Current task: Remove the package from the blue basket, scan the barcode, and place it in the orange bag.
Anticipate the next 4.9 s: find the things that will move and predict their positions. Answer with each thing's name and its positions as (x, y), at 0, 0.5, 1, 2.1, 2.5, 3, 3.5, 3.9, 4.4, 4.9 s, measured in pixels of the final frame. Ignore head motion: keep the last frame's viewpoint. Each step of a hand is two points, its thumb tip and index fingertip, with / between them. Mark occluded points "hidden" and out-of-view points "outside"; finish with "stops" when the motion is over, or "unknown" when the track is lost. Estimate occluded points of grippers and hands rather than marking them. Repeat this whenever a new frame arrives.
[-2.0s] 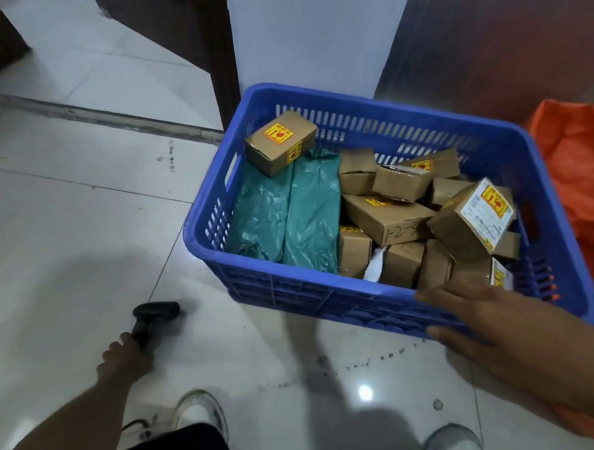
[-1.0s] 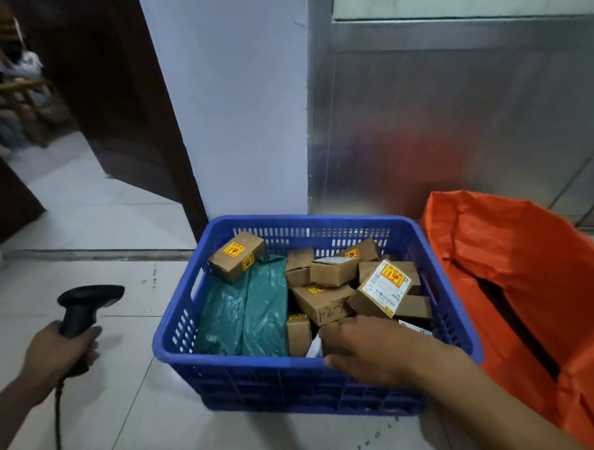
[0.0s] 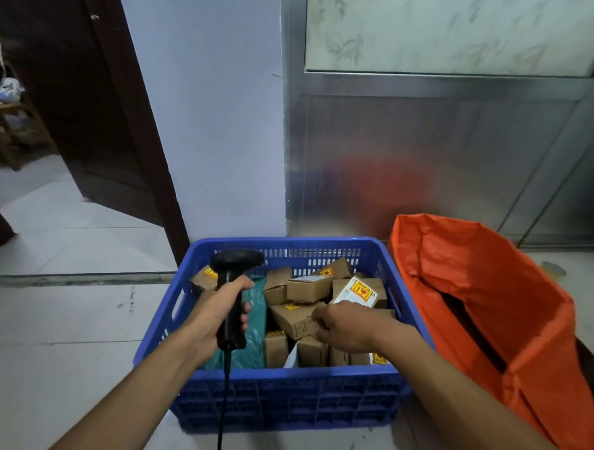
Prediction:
black handheld barcode scanner: (233, 271) (237, 282) (247, 282) (270, 292) (283, 301) stops
small cardboard box with white label and yellow stickers: (354, 296) (350, 298) (353, 298) (336, 265) (323, 276) (321, 273) (321, 273) (321, 276) (322, 278) (325, 281)
left hand: (255, 285)/(251, 295) (252, 298)/(250, 303) (258, 299)/(260, 301) (276, 317)/(272, 319) (282, 325)/(277, 329) (281, 322)/(276, 327) (281, 324)/(274, 333) stops
right hand: (314, 329)/(312, 317) (335, 316)/(332, 319) (325, 299)/(370, 307) (329, 303)/(355, 262) (330, 319)/(340, 262) (327, 317)/(337, 259) (328, 318)/(338, 259) (326, 320)/(337, 262) stops

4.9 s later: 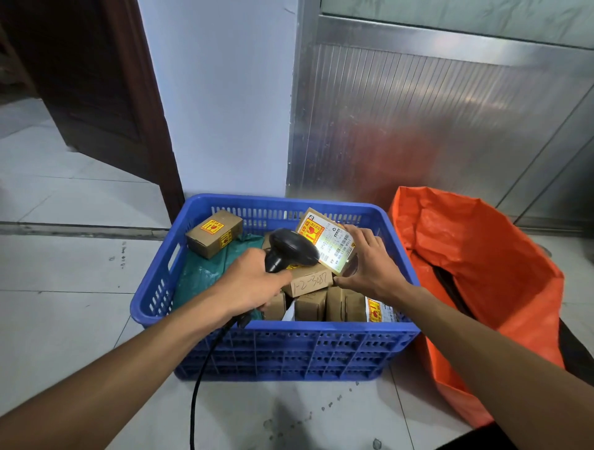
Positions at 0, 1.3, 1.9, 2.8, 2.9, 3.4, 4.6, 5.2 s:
small cardboard box with white label and yellow stickers: (328, 241) (335, 249) (334, 246) (334, 243) (334, 244) (325, 241) (330, 282) (327, 298)
left hand: (289, 274)/(282, 283) (292, 274)/(284, 288) (292, 274)/(285, 286) (292, 274)/(285, 284) (292, 274)/(285, 284) (288, 269)/(282, 278) (303, 274)/(293, 279) (294, 274)/(279, 291)
right hand: (331, 279)/(345, 223) (339, 285)/(352, 230) (336, 284)/(351, 228) (336, 283)/(351, 226) (337, 282)/(352, 226) (331, 280)/(342, 224) (369, 284)/(343, 251) (371, 300)/(338, 261)

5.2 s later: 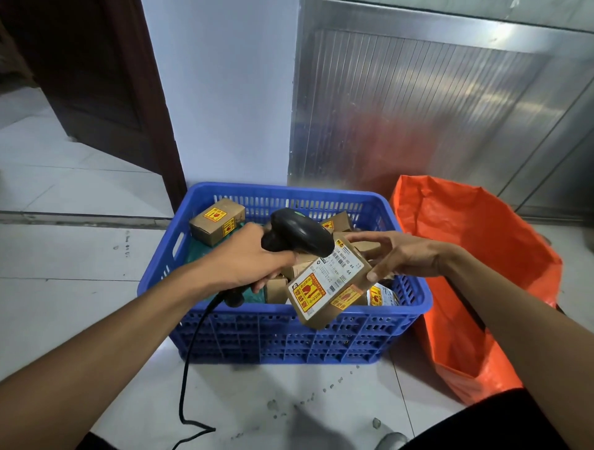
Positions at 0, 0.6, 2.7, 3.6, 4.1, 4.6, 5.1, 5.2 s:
black handheld barcode scanner: (296, 235) (283, 226) (263, 222) (273, 215) (280, 201) (298, 209) stops
small cardboard box with white label and yellow stickers: (329, 281) (380, 223) (439, 303) (438, 293) stops
small cardboard box with white label and yellow sticker: (378, 296) (378, 296) (378, 296) (361, 294) (363, 297) (387, 290) (375, 244) (371, 239)
left hand: (298, 256)/(283, 272) (293, 245)/(279, 262) (272, 237)/(256, 248) (278, 231)/(269, 234) (284, 216)/(276, 216) (302, 226)/(291, 230) (305, 222)/(293, 224) (303, 220)/(290, 221)
right hand: (373, 283)/(341, 245) (397, 228)/(405, 218) (440, 292)/(462, 287) (358, 290)/(345, 275) (354, 298)/(328, 263) (386, 292)/(379, 256) (382, 224)/(387, 241) (380, 219)/(383, 236)

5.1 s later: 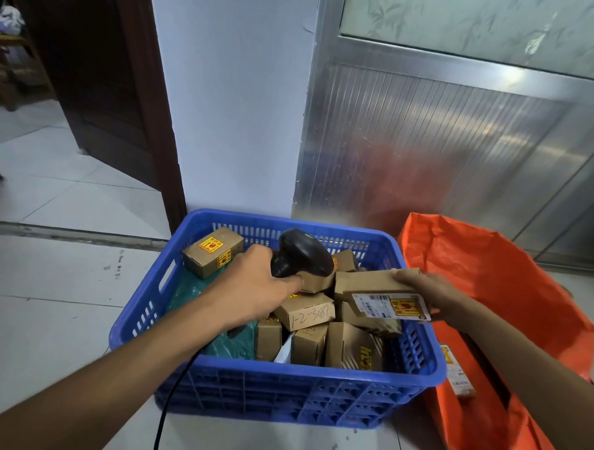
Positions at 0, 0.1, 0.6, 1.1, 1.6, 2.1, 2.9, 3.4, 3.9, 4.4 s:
black handheld barcode scanner: (301, 256) (298, 254) (300, 255) (292, 246) (291, 245) (291, 247) (298, 254) (301, 259) (305, 266) (300, 265)
small cardboard box with white label and yellow sticker: (382, 296) (378, 290) (345, 269) (327, 273) (329, 271) (359, 265) (466, 263) (468, 332) (452, 339) (455, 356)
left hand: (304, 276)/(289, 276) (301, 274)/(287, 273) (302, 275)/(289, 279) (293, 266)/(278, 280) (295, 266)/(278, 280) (294, 267)/(280, 278) (302, 273)/(286, 288) (304, 277)/(289, 291) (308, 283)/(295, 292) (302, 283)/(288, 293)
right hand: (392, 275)/(396, 295) (389, 270)/(392, 289) (363, 254)/(356, 273) (342, 254)/(332, 271) (345, 254)/(335, 273) (378, 253)/(366, 269) (484, 259)/(466, 268) (474, 320)/(468, 337) (446, 337)/(445, 341) (445, 325)/(456, 338)

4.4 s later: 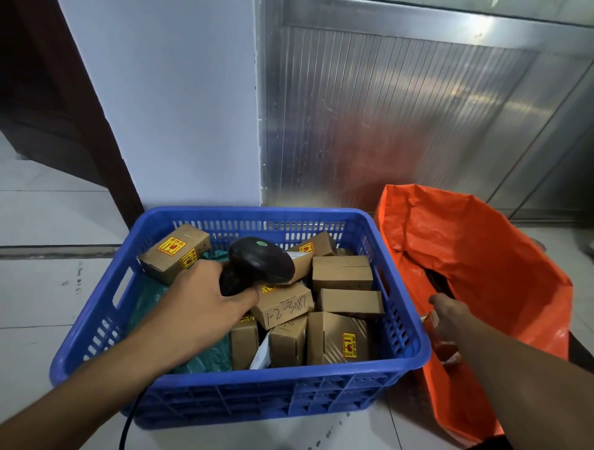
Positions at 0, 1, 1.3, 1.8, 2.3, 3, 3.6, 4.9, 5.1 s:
black handheld barcode scanner: (255, 264) (238, 248) (235, 246) (243, 246) (245, 246) (243, 244) (230, 235) stops
small cardboard box with white label and yellow sticker: (438, 334) (430, 351) stops
wide flat cardboard box with handwritten numbers: (283, 303) (271, 304) (269, 305) (277, 297) (287, 293) (274, 242) (286, 227) (268, 235) (274, 234)
left hand: (260, 285)/(245, 299) (241, 272)/(226, 286) (239, 270)/(222, 286) (247, 269)/(236, 276) (248, 270)/(236, 275) (250, 267)/(236, 271) (236, 260)/(224, 271) stops
right hand: (427, 299)/(439, 310) (263, 306)/(295, 278) (252, 315)/(292, 281) (261, 305)/(291, 280) (297, 269)/(311, 287) (318, 231)/(304, 257) (331, 221)/(307, 246) stops

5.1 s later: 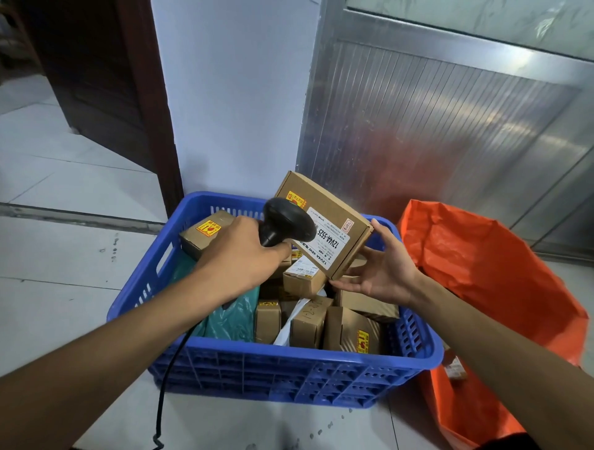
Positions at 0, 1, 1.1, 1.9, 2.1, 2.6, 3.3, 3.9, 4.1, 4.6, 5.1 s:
black handheld barcode scanner: (285, 222) (285, 225) (288, 227) (299, 236) (300, 236) (297, 235) (295, 231) (290, 228) (287, 226) (290, 227) (292, 230)
wide flat cardboard box with handwritten numbers: (320, 225) (452, 239) (457, 247) (457, 291) (457, 300) (457, 318) (451, 310) stops
left hand: (289, 244)/(278, 249) (287, 246)/(278, 250) (288, 248)/(278, 251) (301, 255)/(289, 264) (302, 254)/(289, 265) (300, 252)/(287, 264) (296, 251)/(283, 261) (290, 247)/(276, 255) (288, 244)/(274, 252) (291, 247)/(277, 255) (293, 250)/(280, 256)
right hand: (367, 222)/(337, 245) (480, 238)/(451, 253) (483, 244)/(454, 258) unknown

